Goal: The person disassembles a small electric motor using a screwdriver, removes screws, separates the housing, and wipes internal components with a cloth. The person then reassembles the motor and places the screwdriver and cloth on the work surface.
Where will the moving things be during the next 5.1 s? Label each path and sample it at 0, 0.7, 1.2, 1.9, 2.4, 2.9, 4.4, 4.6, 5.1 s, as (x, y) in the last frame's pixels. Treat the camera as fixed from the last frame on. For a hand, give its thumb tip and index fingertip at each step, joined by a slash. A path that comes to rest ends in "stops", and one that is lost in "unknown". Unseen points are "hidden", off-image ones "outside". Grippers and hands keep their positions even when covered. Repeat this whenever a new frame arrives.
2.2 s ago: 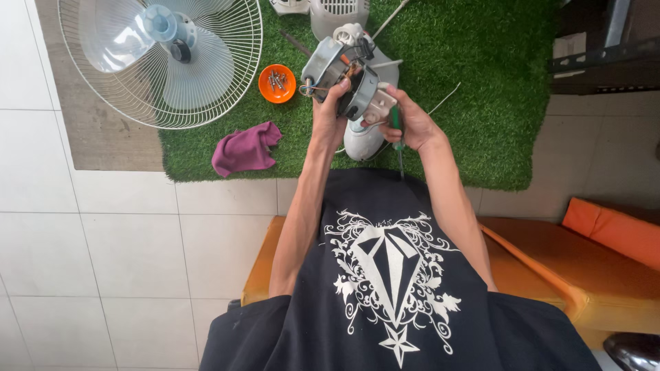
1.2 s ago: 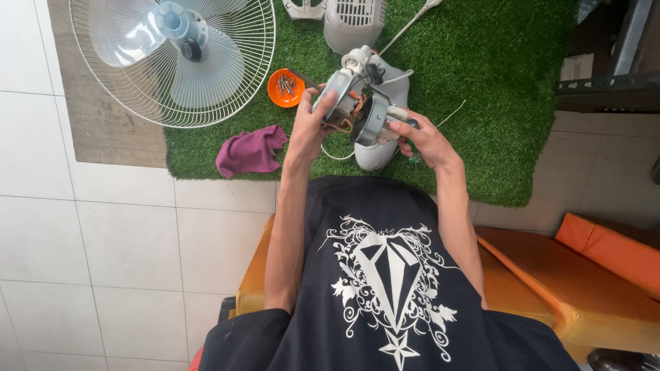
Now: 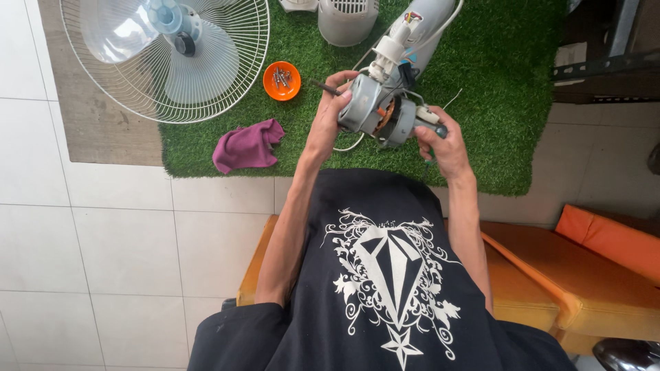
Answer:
fan motor with attached white stand: (378, 107) (425, 85) (413, 101) (416, 125) (407, 115) (405, 115) (400, 102) stops
green-handled screwdriver: (436, 141) (479, 146) (443, 145) (459, 122) (441, 139) (442, 134) (446, 176) (446, 165) (446, 162)
left hand: (348, 91)/(354, 70) (378, 66)/(397, 41) (398, 101)/(411, 78) (412, 144)/(430, 123) (400, 125)/(399, 109) (400, 128)/(399, 113) (378, 101)/(388, 103) (373, 101)/(382, 97) (380, 97)/(388, 96)
right hand: (418, 129)/(415, 116) (509, 83)/(463, 92) (451, 95)/(427, 103) (445, 100)/(436, 115) (446, 98)/(429, 114) (446, 98)/(429, 114) (439, 119)/(422, 121) (428, 142)/(417, 133) (412, 152)/(423, 137)

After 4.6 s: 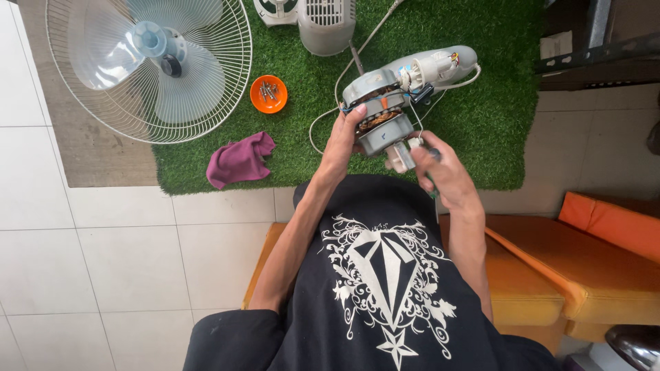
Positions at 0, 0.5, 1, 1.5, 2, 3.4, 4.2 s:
fan motor with attached white stand: (381, 106) (383, 106) (383, 105) (382, 105) (367, 106) (341, 118) (324, 118)
green-handled screwdriver: (433, 168) (433, 164) (438, 164) (436, 165) (438, 146) (389, 146) (395, 159)
left hand: (357, 108)/(367, 103) (364, 104)/(373, 101) (365, 102)/(369, 98) (366, 101)/(370, 103) (342, 100)/(356, 95) (315, 116)/(341, 111) (289, 112)/(324, 109)
right hand: (412, 146)/(403, 137) (399, 157)/(409, 141) (408, 156)/(405, 142) (408, 161)/(406, 144) (417, 128)/(406, 129) (357, 141)/(370, 120) (367, 156)/(364, 149)

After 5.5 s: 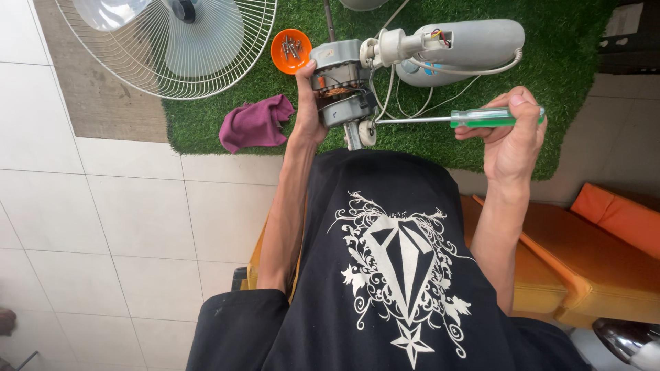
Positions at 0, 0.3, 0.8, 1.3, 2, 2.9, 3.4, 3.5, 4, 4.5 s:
fan motor with attached white stand: (340, 79) (342, 77) (346, 74) (355, 70) (357, 64) (358, 62) (341, 76) (343, 80) (374, 86) (365, 99)
green-handled screwdriver: (469, 118) (468, 120) (467, 120) (464, 131) (469, 124) (470, 126) (515, 75) (516, 68) (642, 66) (563, 76)
left hand: (307, 65)/(341, 67) (306, 62)/(341, 63) (312, 58)/(345, 60) (326, 48)/(357, 57) (327, 40)/(357, 48) (326, 39)/(356, 42) (306, 62)/(340, 62) (309, 66)/(343, 68) (343, 71)/(384, 83) (339, 90)/(363, 103)
right hand: (519, 97)/(496, 110) (520, 99)/(494, 111) (512, 105)/(492, 115) (480, 134)/(480, 129) (479, 135)/(500, 113) (475, 139)/(505, 126) (465, 91)/(474, 74) (460, 75)/(477, 70) (544, 56)/(580, 74) (495, 72)/(521, 86)

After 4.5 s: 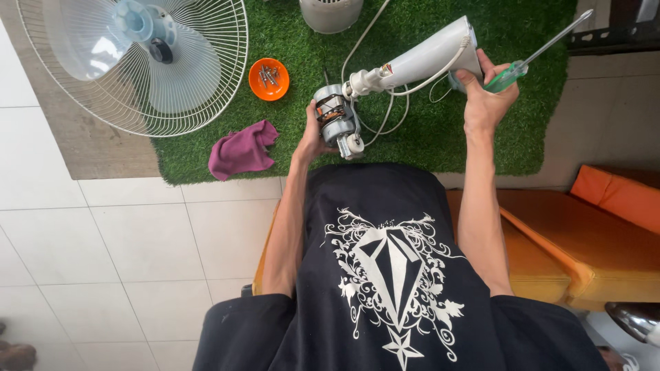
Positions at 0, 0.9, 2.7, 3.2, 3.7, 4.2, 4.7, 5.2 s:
fan motor with attached white stand: (335, 109) (336, 103) (314, 99) (315, 104) (316, 121) (315, 127) (319, 125) (321, 124)
green-handled screwdriver: (522, 66) (472, 55) hidden (406, 122) (375, 141) (373, 159) (375, 164) (379, 164)
left hand: (310, 102)/(338, 112) (388, 137)/(350, 87) (349, 131)/(318, 110) (333, 146)/(315, 117) (330, 168)/(321, 136) (333, 173)/(323, 141) (340, 172)/(335, 141) (334, 173)/(343, 145)
right hand: (456, 70)/(483, 80) (443, 67)/(463, 42) unknown

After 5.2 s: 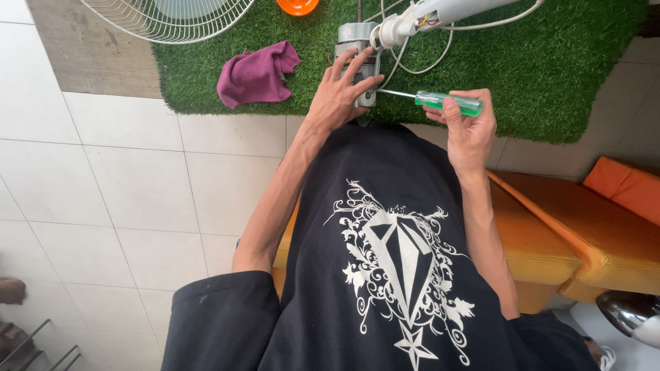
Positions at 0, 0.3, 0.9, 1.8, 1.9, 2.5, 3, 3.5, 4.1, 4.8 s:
green-handled screwdriver: (429, 99) (431, 99) (429, 92) (428, 86) (429, 86) (425, 87) (416, 83) (416, 78) (415, 84) (414, 75)
left hand: (363, 112)/(380, 77) (364, 112)/(380, 77) (363, 110)/(379, 78) (362, 110)/(376, 76) (362, 110)/(376, 76) (366, 106)/(359, 78) stops
right hand: (448, 99)/(452, 96) (450, 98)/(455, 97) (443, 84)/(459, 103) (438, 95)/(456, 81) (439, 96)/(457, 79) (442, 82)/(457, 81) (422, 78)/(446, 95) (426, 81)/(451, 82) (430, 96)/(438, 74) (423, 87)/(440, 69)

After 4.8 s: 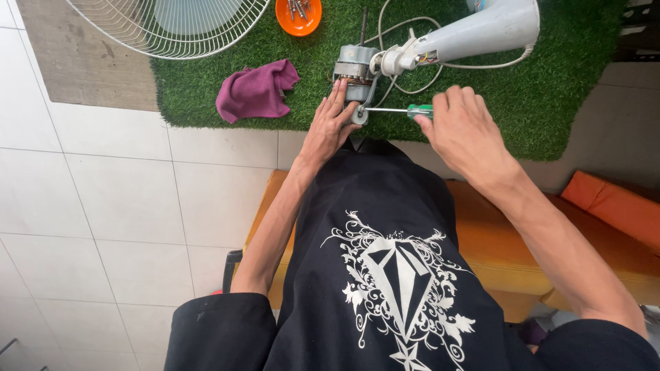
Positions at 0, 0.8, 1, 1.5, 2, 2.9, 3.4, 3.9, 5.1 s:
green-handled screwdriver: (412, 110) (412, 113) (414, 112) (414, 109) (410, 105) (417, 100) (420, 99) (422, 99) (427, 102)
left hand: (358, 127)/(356, 103) (357, 124)/(356, 99) (358, 124)/(356, 100) (358, 125)/(355, 98) (353, 124)/(355, 100) (401, 109)/(410, 91) (406, 112)/(425, 89) (411, 112)/(431, 87) (416, 110)/(427, 86)
right hand: (421, 122)/(436, 106) (428, 125)/(427, 107) (419, 119)/(436, 109) (420, 119)/(435, 105) (421, 117)/(422, 102) (428, 94)/(458, 92) (430, 109)/(438, 90) (438, 106)/(441, 93) (438, 117)/(441, 92)

